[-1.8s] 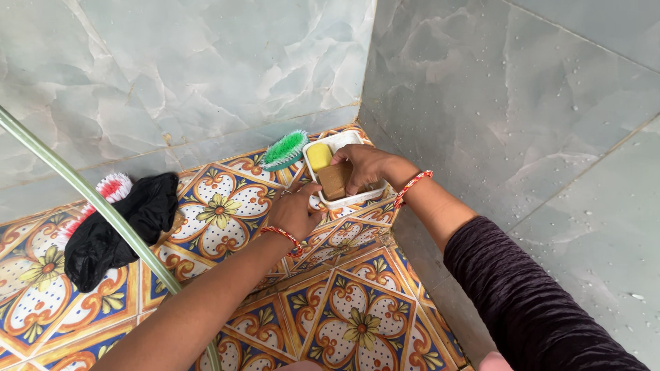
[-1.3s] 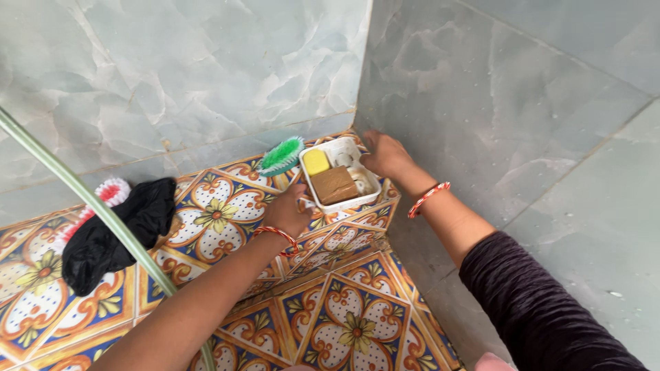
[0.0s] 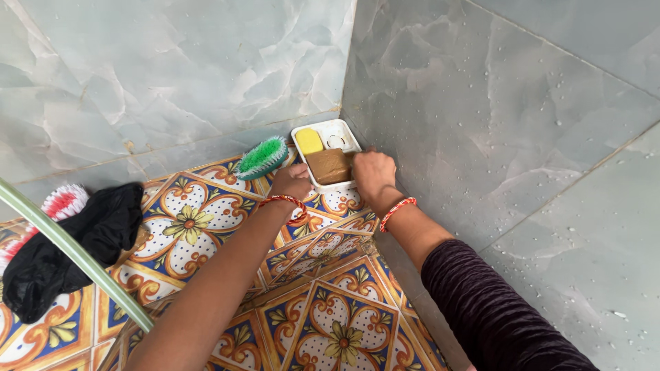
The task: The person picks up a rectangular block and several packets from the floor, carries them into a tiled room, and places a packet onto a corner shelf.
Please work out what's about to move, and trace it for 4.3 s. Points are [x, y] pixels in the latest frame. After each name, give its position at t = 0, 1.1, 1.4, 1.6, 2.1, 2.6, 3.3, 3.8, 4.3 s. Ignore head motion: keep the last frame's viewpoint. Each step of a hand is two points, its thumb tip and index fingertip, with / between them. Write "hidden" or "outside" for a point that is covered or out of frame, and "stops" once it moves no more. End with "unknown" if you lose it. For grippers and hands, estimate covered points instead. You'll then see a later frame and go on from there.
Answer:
green scrub brush: [263, 158] [263, 158] [263, 158] [263, 158] [231, 185] [222, 194] stops
pink scrub brush with red and white bristles: [43, 221] [43, 221] [43, 221] [43, 221] [43, 221] [76, 196] [75, 204] [74, 198] hidden
left hand: [310, 184]/[307, 166] [201, 187]/[209, 154] [214, 194]/[219, 163] [211, 193]/[216, 163] [150, 179]/[132, 166] [90, 213]/[80, 207] [90, 225]/[74, 220] [80, 227]/[69, 217] [72, 198]/[71, 195]
right hand: [365, 168]/[365, 169] [309, 164]/[309, 129] [287, 170]/[292, 139] [270, 180]/[273, 154] [227, 200]/[236, 198] [197, 206]/[203, 192] [206, 216]/[210, 200] [207, 220]/[211, 203] [204, 228]/[204, 207]

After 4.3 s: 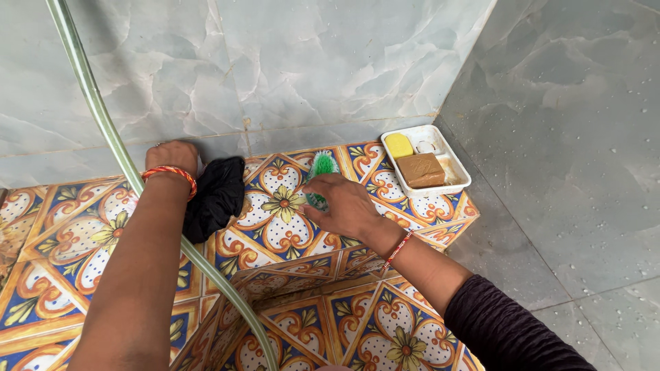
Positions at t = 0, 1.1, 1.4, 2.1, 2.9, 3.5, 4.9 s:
pink scrub brush with red and white bristles: hidden [73, 237] [65, 230] [81, 223] [81, 230] [356, 183] [368, 153]
left hand: [184, 161]/[183, 159] [144, 215]/[121, 184] [208, 170]/[203, 151] [118, 242]/[67, 206] [98, 239]/[117, 229] [336, 151]/[311, 163] [341, 174]/[314, 164]
right hand: [306, 209]/[307, 190] [298, 213]/[297, 193] [286, 211]/[287, 191] [159, 249]/[136, 230] [217, 218]/[215, 194] [358, 168]/[370, 156] [362, 188]/[356, 162]

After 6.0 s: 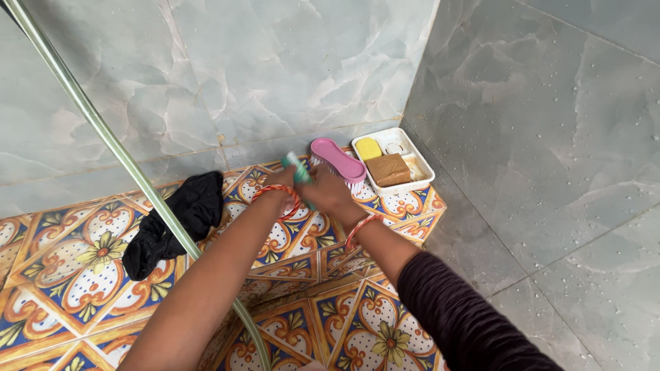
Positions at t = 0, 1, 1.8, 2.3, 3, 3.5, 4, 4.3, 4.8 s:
green scrub brush: [297, 170] [315, 168] stops
pink scrub brush with red and white bristles: [338, 162] [337, 156] [340, 160] [349, 163] [352, 157] stops
left hand: [292, 166]/[296, 179] [338, 201]/[323, 164] [351, 182]/[333, 160] [357, 191]/[346, 167] [313, 190]/[316, 150] [309, 173]/[303, 141] [308, 160]/[297, 125] [302, 128]/[300, 82] outside
right hand: [296, 189]/[315, 178] [340, 176]/[347, 159] [423, 171]/[407, 188] [426, 173]/[408, 187] [366, 173]/[378, 140] [332, 149]/[348, 121] [315, 140]/[320, 114] [322, 97]/[325, 70] outside

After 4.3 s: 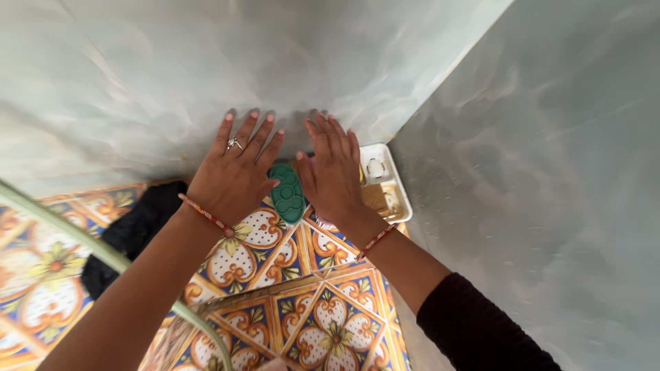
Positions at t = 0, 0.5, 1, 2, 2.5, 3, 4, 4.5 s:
left hand: [276, 184]/[279, 132] [61, 34]/outside unknown
right hand: [303, 156]/[310, 120] outside unknown

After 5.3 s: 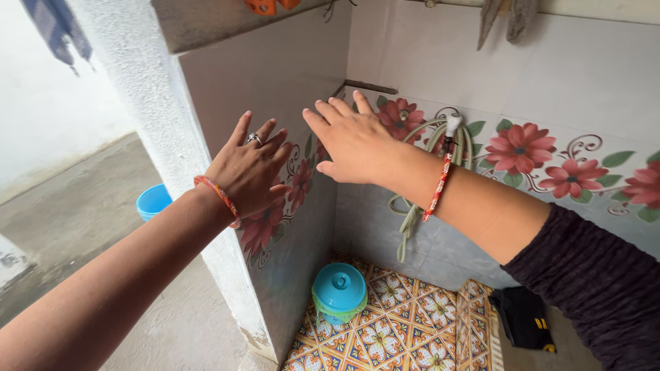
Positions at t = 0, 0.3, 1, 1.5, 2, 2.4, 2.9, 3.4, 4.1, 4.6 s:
left hand: [289, 193]/[289, 144] [279, 200]/[263, 157] [147, 329]/[96, 277] outside outside outside outside outside unknown
right hand: [322, 170]/[309, 109] [310, 177]/[286, 120] [181, 267]/[121, 218] [39, 367]/outside outside outside outside outside unknown

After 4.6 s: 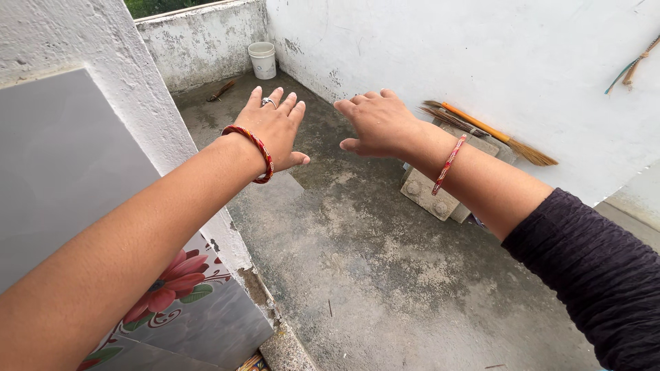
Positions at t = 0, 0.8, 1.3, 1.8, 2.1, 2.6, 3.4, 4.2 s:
left hand: [306, 161]/[300, 101] [329, 124]/[321, 79] [344, 110]/[331, 79] [386, 124]/[373, 96] [422, 131]/[412, 102] [447, 116]/[445, 87] [532, 100]/[529, 105] outside
right hand: [346, 148]/[339, 103] [364, 111]/[361, 71] [384, 100]/[384, 64] [424, 130]/[421, 101] [463, 123]/[462, 97] [508, 90]/[509, 93] [602, 101]/[610, 115] outside

